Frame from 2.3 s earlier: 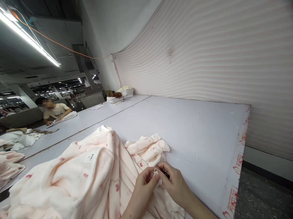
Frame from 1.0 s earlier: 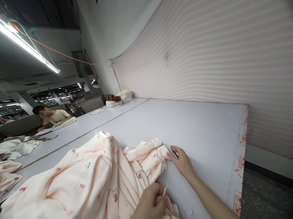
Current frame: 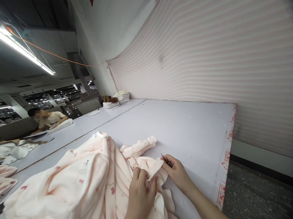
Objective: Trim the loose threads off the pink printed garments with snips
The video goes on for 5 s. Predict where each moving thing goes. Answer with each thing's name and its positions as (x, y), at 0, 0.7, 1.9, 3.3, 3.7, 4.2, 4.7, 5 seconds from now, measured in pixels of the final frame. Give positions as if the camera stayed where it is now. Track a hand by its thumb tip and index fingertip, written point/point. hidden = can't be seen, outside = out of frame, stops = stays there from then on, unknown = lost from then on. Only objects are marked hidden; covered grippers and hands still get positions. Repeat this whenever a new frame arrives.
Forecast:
black thread snips: (167, 161) (168, 179) (168, 180) (161, 169) (159, 174) (162, 170) (161, 176) (168, 158)
left hand: (149, 179)/(150, 182) (146, 187)/(152, 188) (149, 187)/(156, 191) (146, 170)/(149, 171) (147, 171)/(150, 174) (148, 170)/(150, 173) (152, 175)/(152, 175) (145, 173)/(147, 174)
right hand: (162, 161)/(160, 164) (165, 180)/(159, 180) (167, 180)/(163, 183) (157, 170)/(155, 166) (153, 170)/(152, 169) (155, 171)/(154, 170) (154, 176)/(152, 178) (161, 161)/(159, 159)

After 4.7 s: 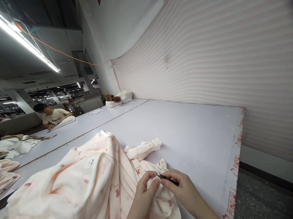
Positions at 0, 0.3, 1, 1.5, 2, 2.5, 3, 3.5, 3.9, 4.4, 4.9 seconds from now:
black thread snips: (168, 179) (175, 160) (176, 170) (170, 163) (171, 167) (174, 176) (169, 182) (167, 177) (164, 172) (168, 175) (162, 170)
bundle of pink printed garments: (98, 182) (100, 180) (101, 176) (99, 180) (99, 180) (99, 183) stops
left hand: (160, 178)/(159, 178) (152, 175)/(154, 177) (161, 177)/(159, 167) (152, 180)/(150, 181) (163, 188)/(156, 188) (152, 182)/(157, 181) (152, 184)/(157, 182) (154, 179)/(156, 181) (153, 172)/(155, 174) (151, 171)/(152, 174) (153, 174)/(154, 178)
right hand: (162, 179)/(159, 182) (167, 164)/(165, 161) (170, 166)/(167, 169) (166, 162)/(162, 163) (165, 166)/(165, 171) (168, 179)/(164, 174) (163, 183)/(159, 183) (161, 177)/(159, 174) (156, 171)/(154, 173) (159, 174)/(158, 173) (159, 169)/(160, 177)

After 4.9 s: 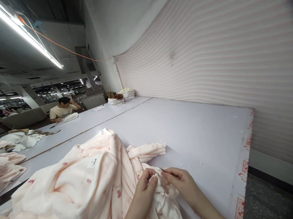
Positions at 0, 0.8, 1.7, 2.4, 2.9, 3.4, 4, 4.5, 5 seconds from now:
black thread snips: (167, 172) (179, 153) (178, 180) (180, 184) (168, 154) (185, 164) (180, 175) (190, 172) (175, 192)
bundle of pink printed garments: (102, 182) (101, 180) (100, 186) (101, 185) (101, 183) (100, 184) (100, 190) (100, 192) (100, 193)
left hand: (157, 175)/(158, 180) (174, 184)/(168, 173) (162, 176)/(168, 176) (163, 179)/(166, 183) (174, 218)/(171, 193) unknown
right hand: (164, 171)/(163, 179) (172, 151)/(174, 161) (168, 176)/(165, 173) (170, 183)/(169, 184) (161, 157)/(162, 154) (178, 161)/(176, 164) (172, 176)/(172, 182) (180, 169)/(185, 182) (173, 193)/(164, 188)

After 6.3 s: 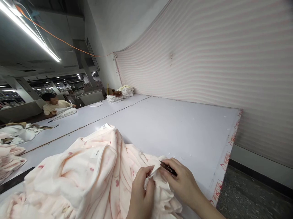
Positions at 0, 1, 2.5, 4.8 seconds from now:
black thread snips: (168, 168) (165, 169) (195, 168) outside
bundle of pink printed garments: (102, 175) (101, 176) (109, 182) outside
left hand: (152, 178)/(156, 173) (152, 168)/(153, 170) (139, 133)/(144, 132) unknown
right hand: (164, 169)/(160, 164) (158, 168)/(157, 167) (192, 160)/(184, 158) outside

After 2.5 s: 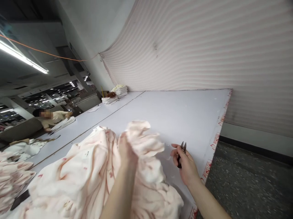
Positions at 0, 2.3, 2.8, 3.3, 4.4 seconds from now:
black thread snips: (182, 153) outside (101, 144) (136, 124) (84, 185)
bundle of pink printed garments: (101, 179) outside (97, 187) (126, 158) (94, 176)
right hand: (178, 147)/(173, 147) outside (96, 145)/(99, 144) (131, 127)/(134, 130) (75, 188)/(78, 200)

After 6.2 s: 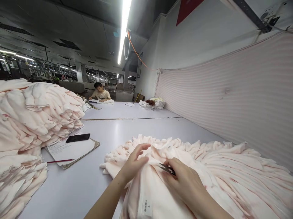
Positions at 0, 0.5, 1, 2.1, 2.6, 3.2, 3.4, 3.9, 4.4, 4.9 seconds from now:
black thread snips: (168, 169) (172, 168) (169, 170) outside (172, 179) (172, 187) outside (171, 184) (173, 206) outside
bundle of pink printed garments: (190, 186) (192, 192) (189, 200) outside outside outside outside outside outside outside
left hand: (148, 158)/(153, 148) (151, 163)/(157, 164) (148, 161)/(155, 160) (153, 177)/(150, 183) (157, 186)/(160, 185) (158, 187)/(164, 181) (157, 183)/(161, 179) (148, 217)/(151, 199) (161, 209)/(165, 195) (168, 199)/(175, 191)
right hand: (169, 171)/(166, 168) (167, 170)/(164, 167) (160, 180)/(159, 171) outside (166, 184)/(164, 172) (171, 184)/(165, 177) outside/(154, 209) (167, 185)/(165, 186) (177, 210)/(169, 196) outside/(168, 215)

